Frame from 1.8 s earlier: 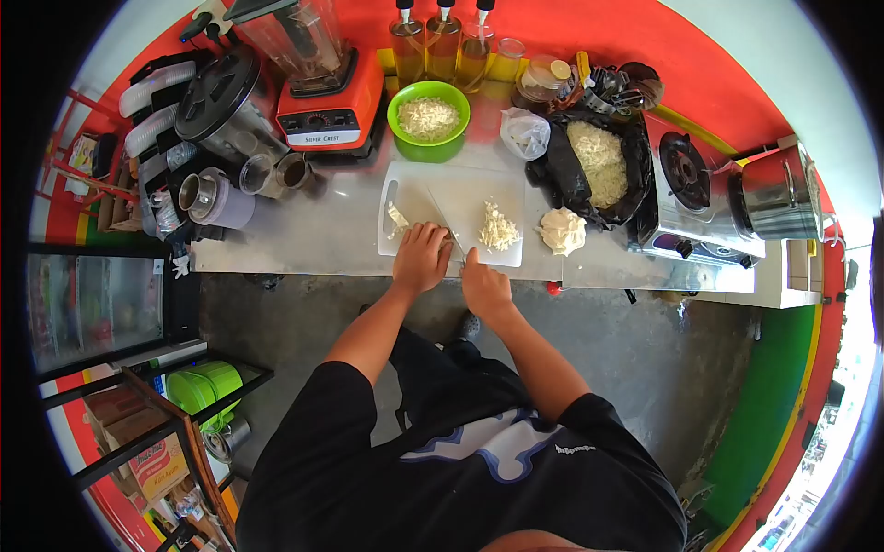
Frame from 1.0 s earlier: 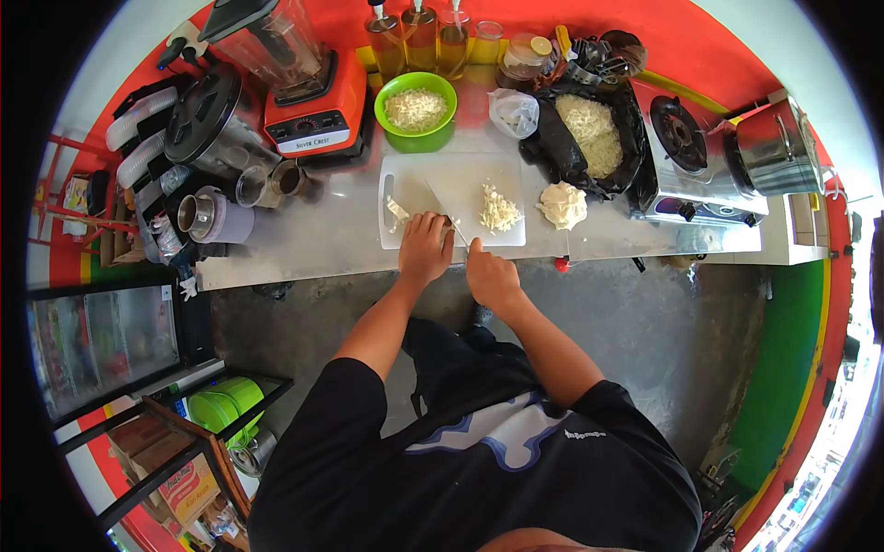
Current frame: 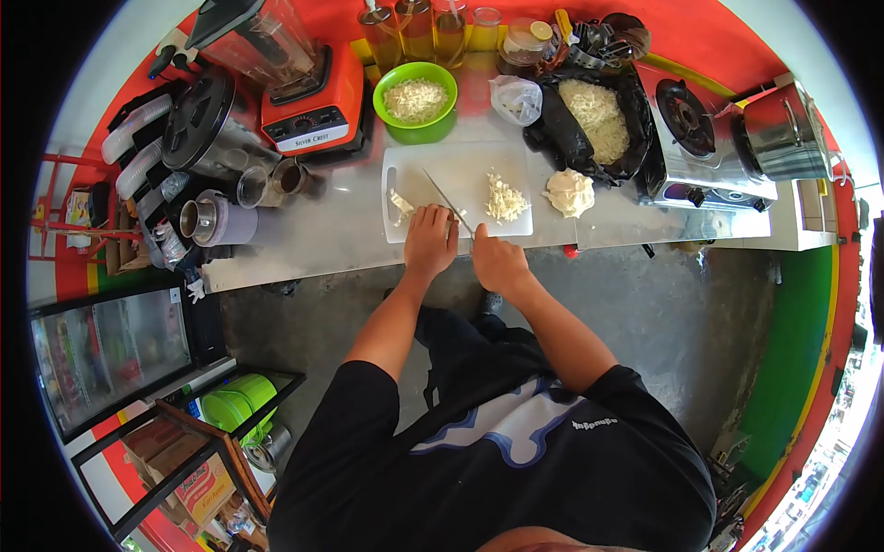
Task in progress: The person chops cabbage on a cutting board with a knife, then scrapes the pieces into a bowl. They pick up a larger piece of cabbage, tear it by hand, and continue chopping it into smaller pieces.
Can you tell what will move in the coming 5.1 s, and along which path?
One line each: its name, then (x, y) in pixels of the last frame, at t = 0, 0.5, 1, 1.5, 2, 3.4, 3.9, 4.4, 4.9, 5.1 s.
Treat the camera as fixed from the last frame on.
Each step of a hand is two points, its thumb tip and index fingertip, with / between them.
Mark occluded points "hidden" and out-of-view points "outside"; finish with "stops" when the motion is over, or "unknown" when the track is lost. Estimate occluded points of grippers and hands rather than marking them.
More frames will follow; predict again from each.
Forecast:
kitchen knife: (454, 210) (450, 206) (446, 204) (449, 209) (447, 208) (442, 214) stops
left hand: (454, 220)/(449, 214) (450, 224)/(447, 218) (449, 224)/(446, 217) (447, 224)/(447, 218) (443, 219)/(442, 215) (444, 221)/(441, 218) (440, 222)/(438, 224) stops
right hand: (475, 249)/(487, 240) (482, 249)/(484, 233) (476, 252)/(480, 232) (476, 254)/(479, 238) (476, 254)/(478, 237) (464, 256)/(467, 240) (462, 255)/(467, 236) (459, 252)/(462, 235) (459, 253)/(464, 236) (462, 266)/(466, 241)

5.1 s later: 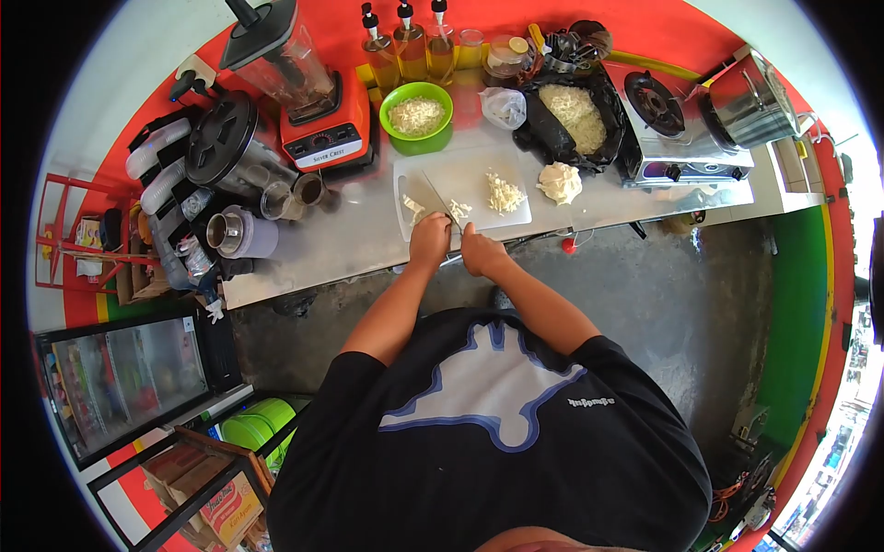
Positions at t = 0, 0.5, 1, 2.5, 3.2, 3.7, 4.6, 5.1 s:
kitchen knife: (449, 210) (448, 211) (489, 195) (461, 205) (460, 209) (457, 203) stops
right hand: (473, 256)/(474, 233) (470, 250)/(471, 236) (500, 234)/(506, 222) (479, 243)/(482, 228) stops

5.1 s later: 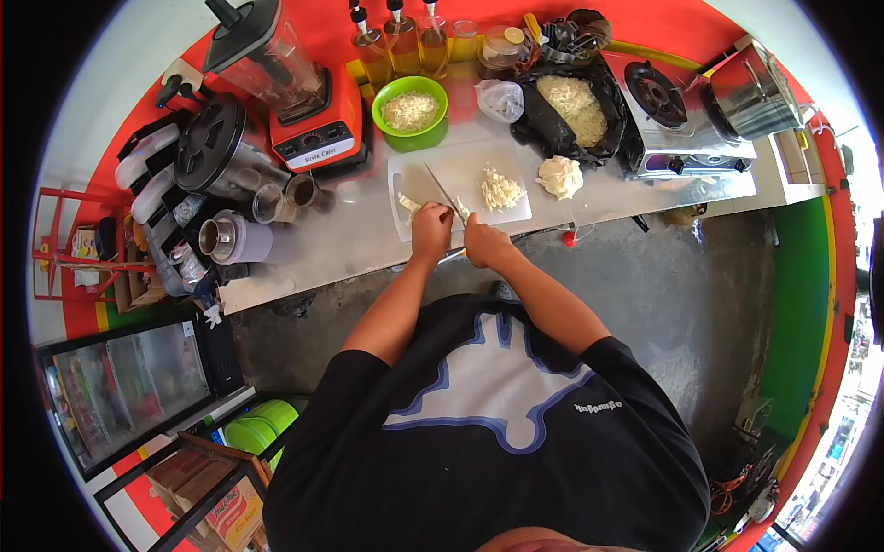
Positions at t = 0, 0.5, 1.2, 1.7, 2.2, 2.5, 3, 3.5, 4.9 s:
kitchen knife: (452, 201) (450, 203) (444, 197) (453, 209) (475, 195) (476, 197) (466, 204) stops
thin cabbage strip: (410, 218) (410, 218) (410, 218) (410, 215) (436, 211) (448, 209) (462, 209) stops
left hand: (450, 211)/(450, 209) (450, 210)/(448, 209) (447, 212)/(448, 210) (410, 216)/(407, 207) (437, 219)/(435, 214) (447, 211)/(447, 202) (451, 211)/(461, 204) (447, 215)/(461, 205) (452, 207)/(455, 209)
right hand: (478, 246)/(477, 225) (475, 245)/(476, 226) (472, 234)/(472, 219) (477, 243)/(486, 231) (489, 229)/(500, 219) (490, 233)/(500, 222) (483, 236)/(494, 227) (486, 238)/(488, 223) (480, 250)/(483, 228)

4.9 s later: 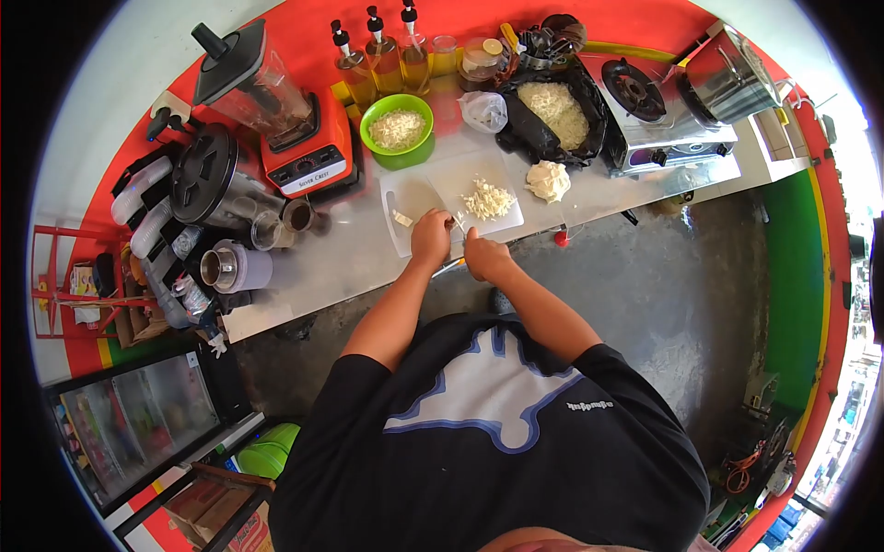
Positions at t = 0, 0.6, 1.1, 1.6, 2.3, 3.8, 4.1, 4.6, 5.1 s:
right hand: (477, 259)/(478, 238) (473, 260)/(475, 237) (473, 257)/(476, 236) (470, 266)/(472, 240) (472, 269)/(474, 237) (464, 270)/(466, 244) (464, 272)/(467, 242) (464, 260)/(467, 236) (461, 261)/(465, 237)

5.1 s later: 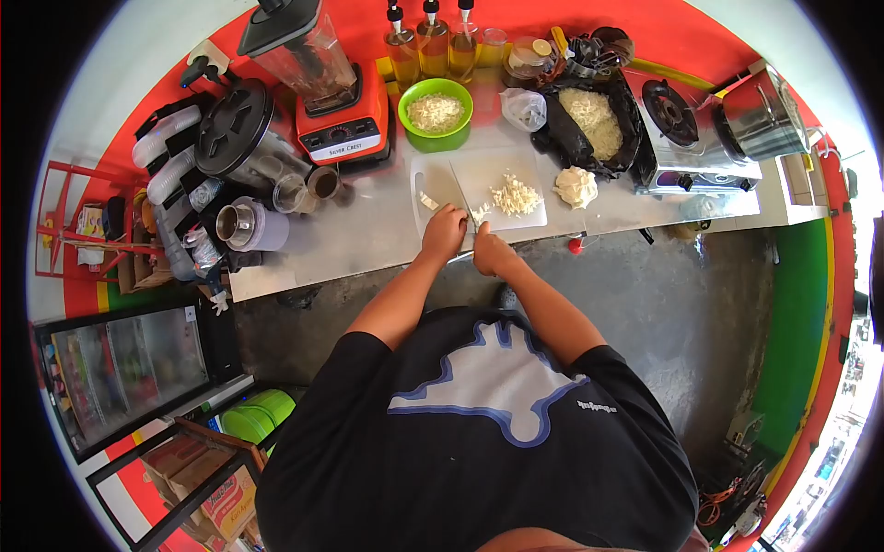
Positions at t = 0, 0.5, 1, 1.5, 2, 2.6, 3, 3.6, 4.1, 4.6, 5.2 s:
kitchen knife: (467, 204) (465, 205) (473, 198) (498, 203) (464, 229) (483, 211) (484, 206) (483, 207) (481, 207) (483, 211) (477, 202)
left hand: (464, 218)/(465, 215) (463, 216)/(462, 214) (446, 208)/(447, 202) (422, 205)/(428, 186) (425, 218)/(421, 208) (471, 219)/(468, 212) (477, 208)/(477, 204) stops
right hand: (481, 252)/(488, 229) (479, 252)/(487, 228) (494, 237)/(500, 225) (518, 240)/(524, 227) (496, 259)/(494, 243) (506, 248)/(507, 233) (502, 233)/(508, 222) (506, 238)/(507, 223) (501, 242)/(503, 225) (499, 239)/(504, 230) (497, 235)/(500, 219)

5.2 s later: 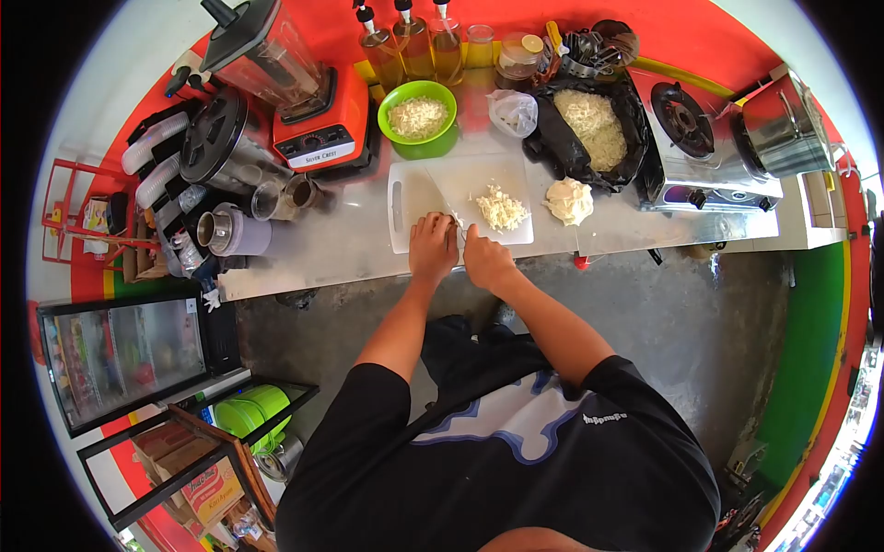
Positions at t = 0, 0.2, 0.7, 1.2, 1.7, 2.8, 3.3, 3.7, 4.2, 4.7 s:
left hand: (454, 225)/(452, 219) (453, 224)/(452, 219) (451, 223)/(451, 219) (447, 224)/(447, 219) (445, 226)/(444, 224) (439, 227)/(440, 221) stops
right hand: (475, 252)/(479, 235) (477, 261)/(483, 243) (474, 259)/(478, 242) (474, 253)/(478, 241) (466, 250)/(475, 239) (456, 267)/(467, 254) (453, 262)/(465, 248) (451, 261)/(462, 251) (450, 254)/(459, 244) (450, 264)/(458, 250)

